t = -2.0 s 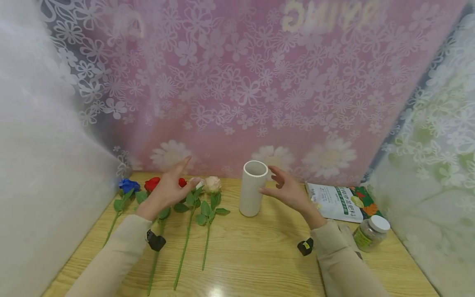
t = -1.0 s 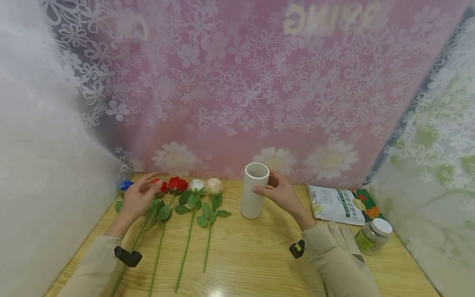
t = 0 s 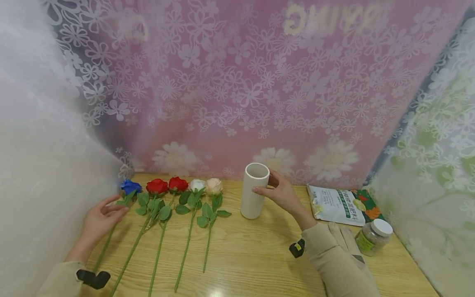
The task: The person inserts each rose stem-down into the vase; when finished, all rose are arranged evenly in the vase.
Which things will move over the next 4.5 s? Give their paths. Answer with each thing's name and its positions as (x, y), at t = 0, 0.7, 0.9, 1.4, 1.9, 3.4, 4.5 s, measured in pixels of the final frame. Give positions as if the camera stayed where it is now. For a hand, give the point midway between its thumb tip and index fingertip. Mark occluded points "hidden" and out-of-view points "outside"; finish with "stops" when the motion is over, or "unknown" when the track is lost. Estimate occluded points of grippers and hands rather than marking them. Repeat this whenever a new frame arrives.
blue rose: (123, 205) (123, 205) (122, 208) (120, 209) (126, 210) (128, 176) (167, 137)
left hand: (130, 202) (122, 214) (120, 217) (121, 216) (123, 216) (136, 182) (182, 144)

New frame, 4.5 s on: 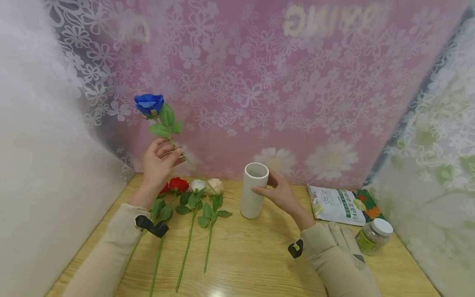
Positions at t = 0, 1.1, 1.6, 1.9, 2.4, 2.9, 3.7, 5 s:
blue rose: (169, 138) (203, 127) (224, 131) (232, 135) (246, 147) (261, 153) (261, 158) (264, 159)
left hand: (183, 145) (217, 132) (234, 139) (241, 144) (253, 154) (260, 163) (257, 164) (159, 185)

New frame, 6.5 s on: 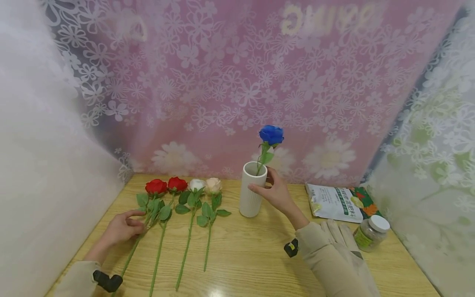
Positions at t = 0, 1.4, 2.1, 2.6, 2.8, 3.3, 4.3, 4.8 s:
red rose: (146, 222) (151, 194) (166, 163) (178, 148) (182, 142) (193, 134) (218, 139) (233, 141)
left hand: (151, 220) (157, 192) (175, 162) (184, 145) (189, 139) (199, 132) (227, 138) (243, 145)

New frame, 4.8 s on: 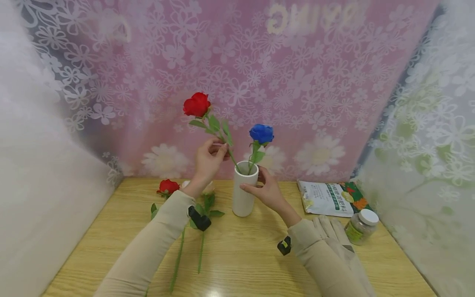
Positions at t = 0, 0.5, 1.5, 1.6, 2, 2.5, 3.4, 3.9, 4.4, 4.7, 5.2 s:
red rose: (223, 141) (238, 146) (234, 154) stops
red rose: (158, 210) (158, 210) (158, 210) (158, 210) (158, 210) (158, 210) (150, 229) (153, 230) (155, 228) (152, 223) (146, 214)
left hand: (233, 145) (247, 154) (206, 177) (198, 178) (175, 192) (161, 213) (160, 223) (160, 224) (161, 227) (159, 220) (156, 207)

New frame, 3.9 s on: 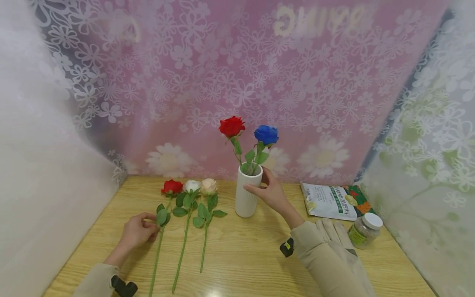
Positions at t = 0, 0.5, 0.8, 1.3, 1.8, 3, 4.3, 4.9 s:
red rose: (163, 226) (164, 225) (161, 220) (157, 210) (157, 192) (165, 159) (191, 132) (208, 134)
left hand: (164, 222) (165, 225) (163, 219) (161, 206) (160, 191) (170, 157) (198, 132) (215, 137)

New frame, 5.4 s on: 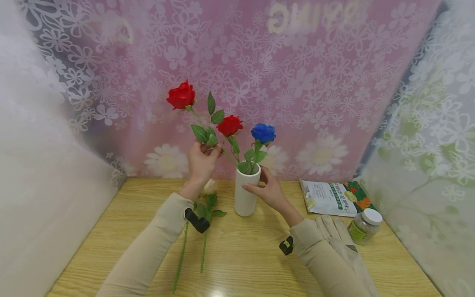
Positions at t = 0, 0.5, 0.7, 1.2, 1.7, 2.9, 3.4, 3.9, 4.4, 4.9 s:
red rose: (210, 137) (225, 144) (227, 147) (234, 152) (240, 155) stops
left hand: (223, 142) (235, 148) (236, 151) (242, 158) (244, 165) (247, 165) (247, 165) (221, 168) (199, 184) (191, 204)

